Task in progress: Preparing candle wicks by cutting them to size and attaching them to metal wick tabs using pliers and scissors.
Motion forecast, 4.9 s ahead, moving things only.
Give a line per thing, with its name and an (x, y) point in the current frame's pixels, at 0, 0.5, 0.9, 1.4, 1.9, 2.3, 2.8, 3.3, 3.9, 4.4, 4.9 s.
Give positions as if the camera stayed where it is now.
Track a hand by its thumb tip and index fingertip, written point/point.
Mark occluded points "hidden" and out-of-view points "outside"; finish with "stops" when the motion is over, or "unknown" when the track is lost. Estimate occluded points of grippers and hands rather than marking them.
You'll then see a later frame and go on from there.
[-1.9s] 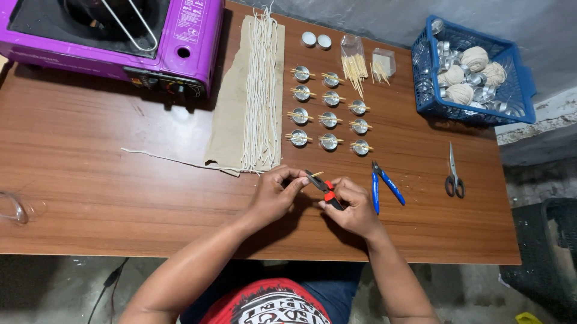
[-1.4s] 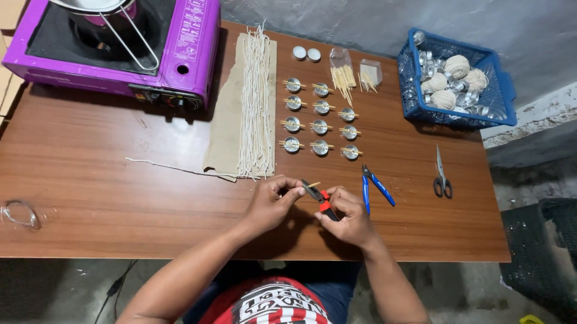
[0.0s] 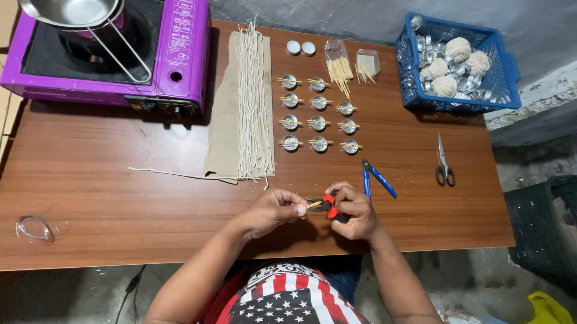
thin wooden wick-holder stick: (309, 207) (311, 211) (309, 211) (307, 211) (309, 208) (306, 200) (304, 199) stops
left hand: (307, 210)/(308, 209) (307, 215)/(309, 213) (305, 215)/(307, 213) (304, 215)/(305, 212) (303, 213)/(305, 202) (303, 205)/(303, 198) (291, 208)/(301, 190) (289, 205)/(298, 191) stops
right hand: (328, 215)/(338, 219) (333, 218)/(339, 222) (328, 220)/(338, 223) (327, 219)/(338, 222) (331, 217)/(340, 222) (328, 214)/(339, 221) (323, 215)/(336, 222) (321, 217)/(334, 224) (317, 219)/(331, 225) (315, 218)/(329, 223) (315, 219)/(327, 222)

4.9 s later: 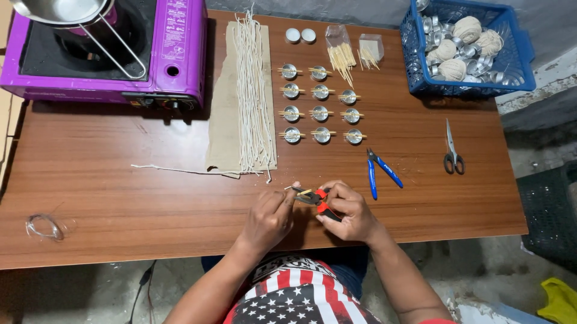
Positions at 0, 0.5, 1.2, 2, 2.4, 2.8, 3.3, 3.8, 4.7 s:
red and black needle-nose pliers: (322, 201) (322, 201) (325, 201) (403, 128) stops
thin wooden wick-holder stick: (301, 193) (301, 193) (300, 193) (276, 170) (281, 170) (284, 164) (293, 174) (298, 174) (304, 165)
left hand: (287, 200)/(297, 188) (289, 200)/(299, 188) (290, 199)/(296, 190) (276, 180)/(274, 172) (282, 181)/(281, 179) (281, 172)/(282, 168) (288, 176)/(290, 173) (288, 180)/(290, 177) (288, 188)/(284, 187)
right hand: (319, 214)/(330, 216) (318, 214)/(332, 218) (321, 215)/(338, 219) (395, 138)/(407, 145) (392, 135)/(405, 144) (381, 131)/(384, 132) (301, 176)/(300, 173) (300, 175)/(298, 172) (307, 167)/(306, 164)

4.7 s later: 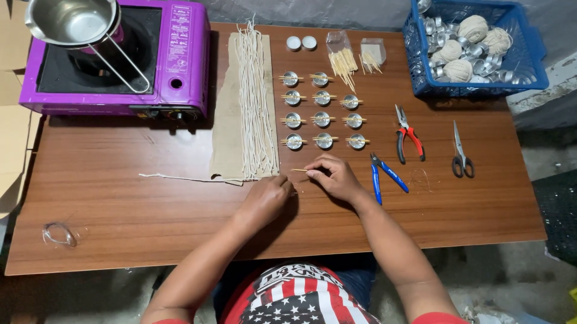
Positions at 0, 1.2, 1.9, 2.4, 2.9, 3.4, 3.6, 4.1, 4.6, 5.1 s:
thin wooden wick-holder stick: (304, 170) (303, 170) (301, 173) (300, 174) (298, 176) (298, 173) (298, 174) (296, 178) stops
short white wick piece: hidden (289, 166) (289, 167) (290, 171) (293, 173) (295, 171) (295, 172) (295, 175) stops
left hand: (289, 193)/(285, 193) (290, 173)/(287, 166) (287, 175)/(286, 169) (288, 178)/(289, 171) (290, 181)/(292, 172) (292, 177)/(295, 178) (294, 179)/(296, 180) (290, 182)/(291, 182) (292, 185)/(293, 183) (295, 185)/(296, 181)
right hand: (308, 173)/(306, 169) (306, 174)/(305, 169) (304, 175)/(303, 172) (306, 178)/(304, 177) (305, 179)/(303, 178) (306, 175)/(304, 174) (306, 176)/(304, 175) (305, 181)/(303, 180) (304, 183)/(302, 182) (302, 184)/(303, 172)

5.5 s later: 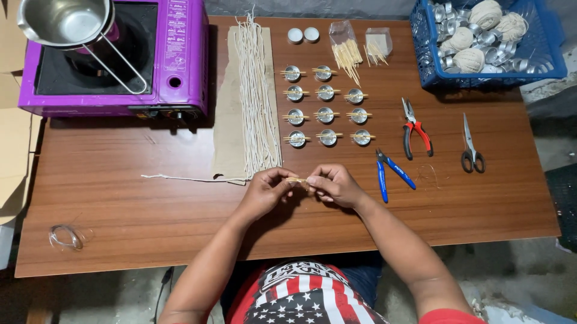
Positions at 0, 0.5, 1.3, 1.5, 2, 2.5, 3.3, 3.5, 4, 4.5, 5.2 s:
left hand: (293, 181)/(296, 177) (291, 183)/(291, 170) (293, 183)/(288, 170) (294, 184)/(288, 170) (294, 181)/(291, 170) (292, 183)/(290, 177) (293, 183)/(289, 177) (292, 184)/(291, 179) (292, 183)/(292, 181) (295, 186)/(294, 185) (298, 189)/(293, 190)

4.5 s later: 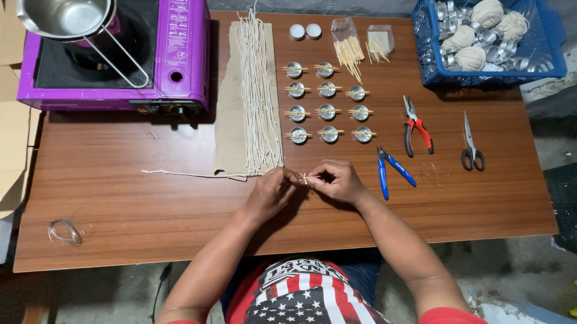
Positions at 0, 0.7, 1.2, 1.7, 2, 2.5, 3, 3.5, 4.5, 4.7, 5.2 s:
thin wooden wick-holder stick: (307, 178) (306, 178) (305, 176) (305, 175) (306, 173) (305, 172) (301, 165) (298, 159) (291, 154) (289, 155) (280, 153)
short white wick piece: (306, 179) (306, 180) (304, 177) (305, 176) (306, 173) (304, 172) (298, 165) (295, 160) (289, 155) (286, 156) (277, 154)
left hand: (297, 182)/(296, 182) (299, 185)/(294, 186) (296, 179)/(295, 178) (294, 178)/(291, 171) (297, 177)/(299, 171) (293, 174)/(299, 173) (289, 169)/(294, 165) (286, 166)/(290, 160) (279, 167)/(279, 150) (277, 165)/(278, 151) (269, 157)/(271, 154)
right hand: (308, 180)/(311, 176) (308, 180)/(313, 178) (310, 177)/(309, 175) (315, 175)/(314, 171) (318, 173)/(316, 171) (315, 175)/(314, 170) (347, 142)/(346, 131) (455, 46)/(455, 43) (445, 50)/(445, 43) (446, 49)/(453, 39) (409, 94)/(425, 72)

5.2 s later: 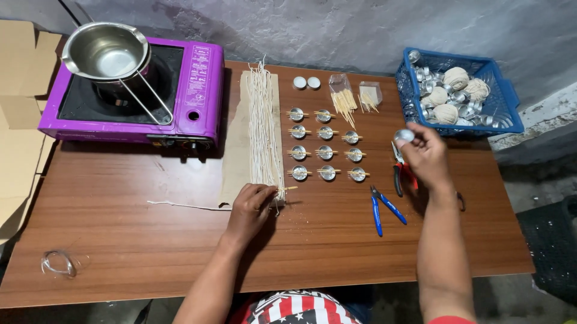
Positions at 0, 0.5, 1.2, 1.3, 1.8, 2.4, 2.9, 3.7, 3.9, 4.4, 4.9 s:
thin wooden wick-holder stick: (285, 189) (285, 188) (287, 189) (287, 189) (286, 188) (289, 190) (291, 192) (296, 195) stops
short white wick piece: (282, 190) (282, 189) (284, 190) (284, 190) (284, 189) (286, 190) (289, 193) (296, 195) (299, 198) stops
aluminium tealight cup: (404, 137) (307, 193) (304, 193) stops
left hand: (274, 193)/(276, 189) (272, 193)/(275, 189) (275, 194)/(278, 190) (275, 194)/(278, 191) (275, 193)/(277, 190) (275, 195)/(279, 190) (277, 198)/(282, 192) (285, 200)/(287, 193) (291, 201)/(294, 196) (291, 202)/(290, 190) (266, 184)/(264, 176)
right hand: (399, 142)/(411, 125) (305, 203)/(309, 183) (298, 199)/(303, 182) (297, 199)/(302, 182) (294, 202)/(304, 182) (296, 203)/(303, 183) (297, 204)/(303, 183) (305, 199)/(307, 189) (307, 200)/(305, 196) (313, 193)/(308, 190) (301, 203)/(306, 185)

